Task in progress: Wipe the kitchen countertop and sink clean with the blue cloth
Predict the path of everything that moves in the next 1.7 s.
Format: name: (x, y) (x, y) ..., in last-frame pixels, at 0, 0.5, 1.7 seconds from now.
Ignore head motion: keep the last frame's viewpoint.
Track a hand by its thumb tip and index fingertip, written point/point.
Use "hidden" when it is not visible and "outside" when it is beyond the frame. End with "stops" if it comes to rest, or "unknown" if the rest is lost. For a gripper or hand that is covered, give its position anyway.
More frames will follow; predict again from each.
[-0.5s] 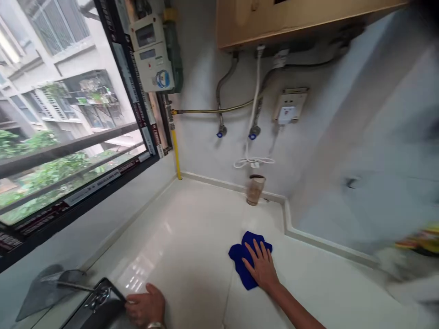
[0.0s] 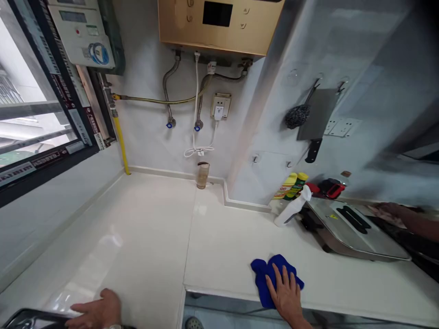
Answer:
blue cloth: (276, 280) (219, 257) (45, 291)
left hand: (102, 291)/(70, 311) (98, 298)/(76, 311) (98, 315)/(79, 322)
right hand: (268, 279)/(273, 266) (211, 259)/(219, 245) (33, 304)/(30, 290)

